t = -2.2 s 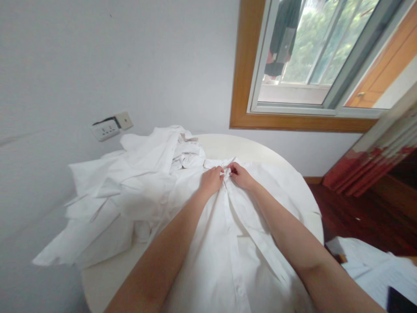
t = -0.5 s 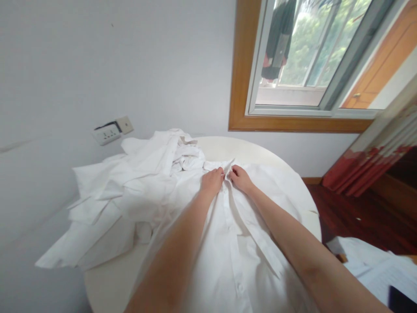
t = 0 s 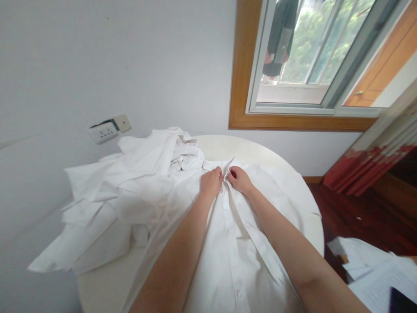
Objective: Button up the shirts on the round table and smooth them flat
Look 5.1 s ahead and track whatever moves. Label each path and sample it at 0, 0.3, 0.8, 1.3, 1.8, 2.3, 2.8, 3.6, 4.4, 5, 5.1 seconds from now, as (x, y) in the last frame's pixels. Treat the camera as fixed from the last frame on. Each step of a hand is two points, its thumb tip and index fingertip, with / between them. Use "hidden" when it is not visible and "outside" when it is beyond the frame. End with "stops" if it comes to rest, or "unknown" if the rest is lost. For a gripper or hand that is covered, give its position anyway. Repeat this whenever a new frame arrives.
right hand: (230, 175)/(230, 177) (229, 175)/(229, 177) (229, 173)/(227, 175) (226, 175)/(225, 177) (226, 176)/(223, 175) (225, 176)/(223, 176) (226, 176)/(221, 176) (225, 176)/(222, 176) (225, 177)/(221, 176) (226, 175)/(223, 172) (226, 175)/(222, 171)

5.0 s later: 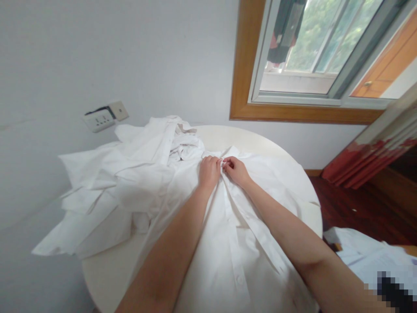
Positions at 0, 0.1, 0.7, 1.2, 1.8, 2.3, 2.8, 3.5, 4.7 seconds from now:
left hand: (219, 160)/(219, 164) (219, 159)/(219, 163) (218, 159)/(219, 165) (221, 162)/(220, 168) (220, 163)/(220, 168) (221, 163)/(220, 170) (217, 161)/(217, 162) (216, 166)/(216, 159) (212, 158)/(210, 159)

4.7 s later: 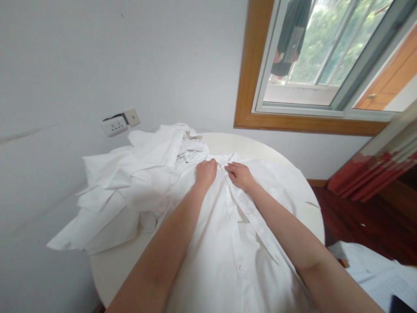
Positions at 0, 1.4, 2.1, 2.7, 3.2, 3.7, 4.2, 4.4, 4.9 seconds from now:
left hand: (216, 164)/(215, 165) (221, 170)/(215, 160) (221, 176)/(225, 176) (229, 188)/(228, 186) (229, 186)/(226, 188) (227, 184)/(226, 187) stops
right hand: (231, 174)/(225, 168) (228, 173)/(230, 165) (234, 183)/(234, 179) (237, 188)/(234, 188) (235, 185)/(230, 185) (234, 184)/(230, 182) (233, 188)/(228, 185) stops

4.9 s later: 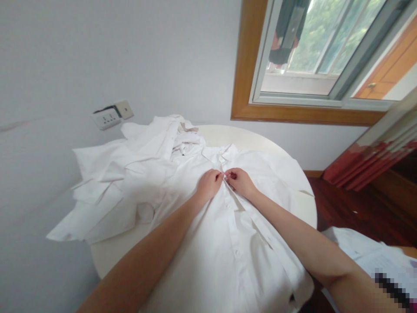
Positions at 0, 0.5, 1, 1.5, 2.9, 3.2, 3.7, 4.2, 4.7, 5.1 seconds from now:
left hand: (222, 174)/(222, 178) (222, 177)/(222, 179) (222, 177)/(221, 180) (221, 178)/(221, 179) (221, 178)/(216, 168) (218, 173)/(213, 164) (218, 170)/(215, 161) (226, 161)/(221, 164) (220, 162)/(217, 157) (220, 162)/(222, 158)
right hand: (227, 179)/(224, 178) (227, 180)/(224, 178) (227, 182)/(224, 178) (227, 179)/(226, 181) (229, 184)/(232, 172) (226, 178)/(229, 167) (230, 179)/(232, 168) (228, 180)/(227, 169) (228, 181)/(226, 172) (227, 181)/(224, 172)

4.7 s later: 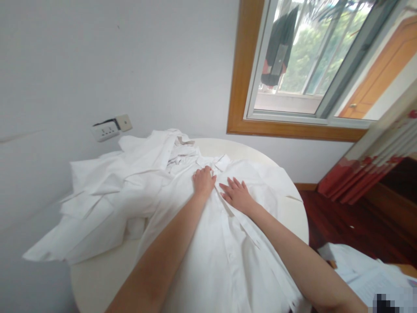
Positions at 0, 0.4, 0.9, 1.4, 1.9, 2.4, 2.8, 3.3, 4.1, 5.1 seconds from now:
white button-up shirt: (224, 233) (225, 234) (224, 235) (225, 236) (223, 234) (224, 233) (224, 235) (224, 243) (224, 245) (224, 241)
left hand: (215, 175)/(212, 170) (215, 176)/(217, 172) (215, 176)/(217, 175) (216, 176)/(217, 171) (199, 178)/(198, 171) (203, 179)/(199, 170) (201, 180)/(209, 177) (220, 205)/(221, 203) (226, 219)/(222, 213) (224, 217)/(222, 216)
right hand: (222, 195)/(220, 185) (221, 195)/(219, 185) (221, 195)/(219, 185) (220, 193)/(220, 182) (233, 168)/(233, 166) (230, 171)/(234, 163) (215, 191)/(213, 182) (226, 185)/(222, 182) (243, 205)/(241, 207) (232, 219)/(228, 214)

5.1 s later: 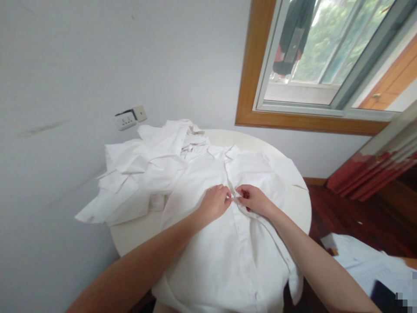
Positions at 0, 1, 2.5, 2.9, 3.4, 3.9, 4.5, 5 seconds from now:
left hand: (231, 199)/(230, 198) (232, 196)/(232, 199) (229, 190)/(228, 198) (230, 193)/(228, 197) (228, 192)/(227, 197) (230, 192)/(229, 196) (219, 184)/(212, 172) (219, 177)/(215, 166)
right hand: (239, 200)/(236, 196) (241, 202)/(238, 202) (234, 195)/(233, 199) (235, 195)/(233, 197) (234, 190)/(235, 198) (234, 191)/(235, 198) (244, 179)/(247, 169) (242, 179)/(246, 168)

